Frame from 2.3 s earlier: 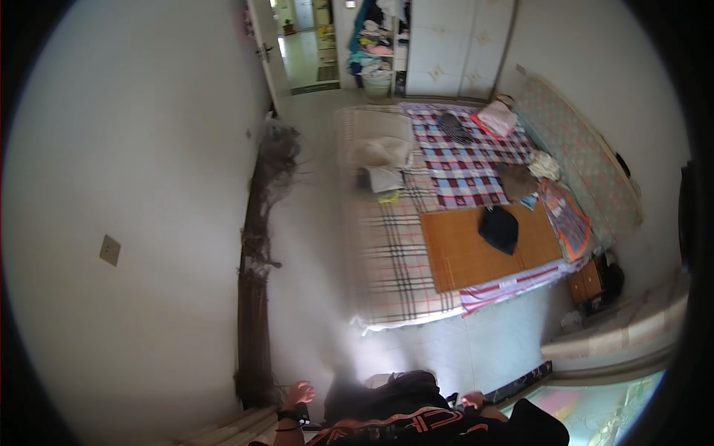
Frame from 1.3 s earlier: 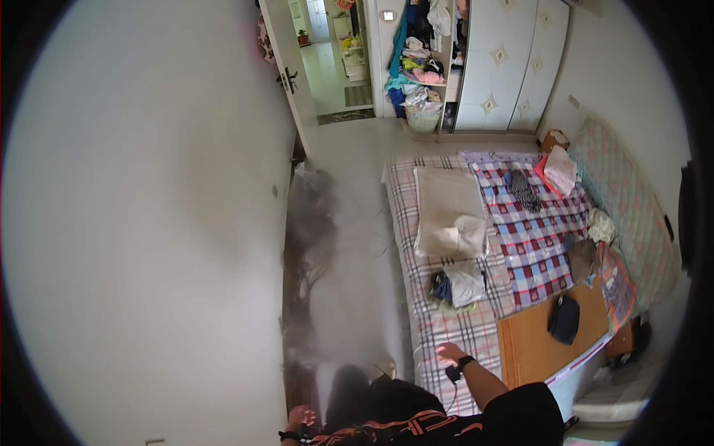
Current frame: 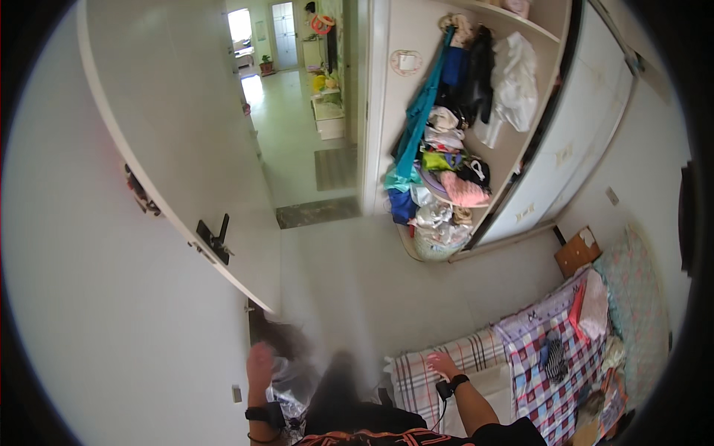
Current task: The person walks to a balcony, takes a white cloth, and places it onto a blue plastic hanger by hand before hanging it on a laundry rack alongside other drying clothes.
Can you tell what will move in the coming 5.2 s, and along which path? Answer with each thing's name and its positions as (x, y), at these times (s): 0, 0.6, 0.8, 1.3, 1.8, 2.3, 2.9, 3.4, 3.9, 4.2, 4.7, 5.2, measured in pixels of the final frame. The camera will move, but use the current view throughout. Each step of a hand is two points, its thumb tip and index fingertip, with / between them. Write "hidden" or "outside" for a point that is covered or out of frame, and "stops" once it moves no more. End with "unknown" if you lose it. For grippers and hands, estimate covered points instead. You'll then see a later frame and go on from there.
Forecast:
white door with black handle: (201, 156) (196, 181) (186, 173) (190, 172) (190, 172) (242, 158) (326, 141) (334, 105) (339, 83) (345, 86) (337, 42) (337, 42)
left hand: (267, 354)/(265, 347) (232, 244)/(222, 237) (225, 253)/(218, 254) (287, 207)/(286, 205) (299, 184)/(300, 188) (284, 158)/(283, 162) (276, 138)/(275, 140) (273, 147)/(274, 149) (273, 145)/(275, 147) (280, 134)/(279, 136) (285, 124)/(284, 128) (272, 130)/(273, 132)
right hand: (430, 361)/(427, 358) (428, 303)/(428, 303) (411, 259)/(414, 262) (372, 189)/(370, 190) (380, 190)/(379, 194) (370, 212)/(372, 215) (344, 158)/(351, 156) (365, 153)/(364, 160) (364, 143)/(365, 151) (365, 147)/(365, 157) (337, 133)/(338, 135) (337, 46)/(338, 41)

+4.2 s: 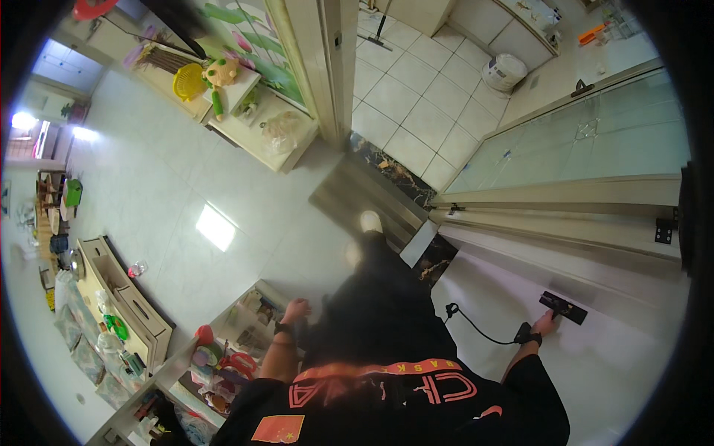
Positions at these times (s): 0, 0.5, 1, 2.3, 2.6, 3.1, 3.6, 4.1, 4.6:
white door with black handle: (591, 362) (190, 274) stops
left hand: (307, 299)/(309, 302) (294, 285)/(296, 285) (268, 292)/(272, 291) (186, 253)/(187, 252) (160, 253)/(163, 252) (123, 243)/(126, 242) (111, 225)/(114, 224) (91, 220)/(93, 220) (85, 193)/(88, 194)
right hand: (552, 310)/(549, 313) (441, 251)/(438, 247) outside (141, 135)/(142, 137) (144, 143)/(148, 144) (142, 146)/(145, 146) (84, 151)/(86, 151) (93, 139)/(96, 140) (103, 108)/(105, 108)

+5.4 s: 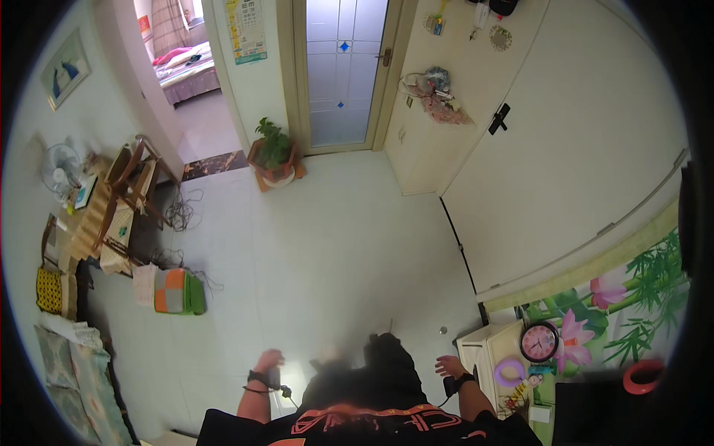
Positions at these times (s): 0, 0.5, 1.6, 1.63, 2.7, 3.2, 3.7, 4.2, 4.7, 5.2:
left hand: (280, 354)/(281, 351) (308, 324)/(309, 323) (439, 420)/(437, 416) (440, 421)/(437, 417) outside outside outside unknown
right hand: (440, 363)/(436, 361) (438, 294)/(433, 294) (311, 366)/(311, 363) (308, 367)/(308, 363) outside outside unknown

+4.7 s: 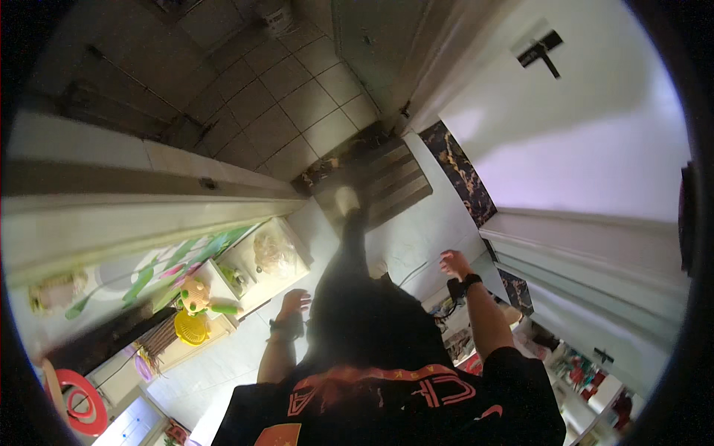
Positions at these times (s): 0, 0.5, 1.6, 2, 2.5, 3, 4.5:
frosted glass door with blue diamonds: (379, 45) (379, 45) (379, 45) (379, 45) (379, 45) (379, 45) outside
crumpled grey and yellow rag: hidden hidden outside outside outside (214, 17) (324, 137)
left hand: (301, 290)/(305, 290) (312, 149)/(318, 153) (212, 74)/(218, 76) (231, 84)/(241, 81) (231, 56)/(240, 59) (292, 29)/(291, 34) outside
right hand: (441, 257)/(438, 255) (398, 120)/(393, 124) (298, 2)/(296, 3) outside outside (228, 26)/(223, 35) (318, 137)/(325, 149)

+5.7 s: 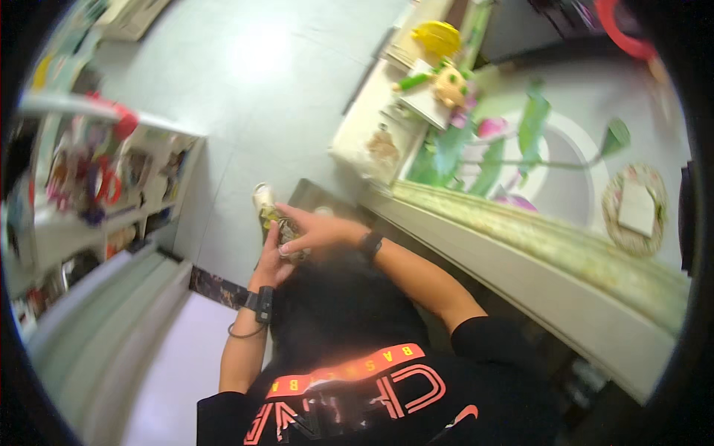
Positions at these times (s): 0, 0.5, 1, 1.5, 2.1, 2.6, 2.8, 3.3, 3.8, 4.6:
frosted glass door with blue diamonds: hidden (460, 406) (456, 405) (478, 396) (472, 383) (460, 382) (479, 371) hidden hidden hidden
crumpled grey and yellow rag: (286, 236) (257, 189) (230, 195) (206, 207) (211, 136) (222, 43) (230, 30) outside outside hidden
left hand: (276, 225)/(299, 222) (259, 187)/(267, 192) (226, 186)/(231, 192) (201, 195)/(209, 200) (209, 127)/(217, 133) (226, 43)/(229, 50) (234, 28)/(238, 35) outside outside unknown
right hand: (290, 250)/(283, 204) (456, 327)/(466, 322) (475, 335)/(482, 345) (484, 323)/(491, 331) (466, 313)/(471, 318) (441, 322)/(446, 330) (433, 302)/(438, 313) (374, 1)/(373, 2) outside unknown

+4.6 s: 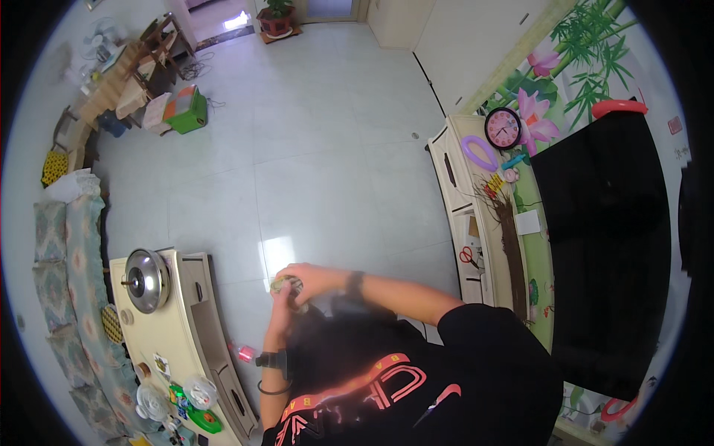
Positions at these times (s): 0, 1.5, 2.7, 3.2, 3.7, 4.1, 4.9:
crumpled grey and yellow rag: (288, 290) (153, 112) (100, 114) (107, 120) (99, 112) (79, 128) (81, 122)
glass kettle with white lid and handle: hidden hidden (84, 76) (84, 76) (84, 76) (84, 75) (71, 86)
left hand: (286, 285)/(291, 278) (166, 231)/(167, 231) (80, 196)/(83, 198) (67, 164)/(68, 164) (73, 121)/(73, 121) (82, 85)/(81, 84) (68, 93)/(68, 93)
right hand: (300, 302)/(279, 281) (149, 114)/(150, 118) (99, 111)/(101, 113) (106, 118)/(109, 119) (98, 111)/(101, 111) (79, 126)/(82, 126) (80, 120)/(84, 121)

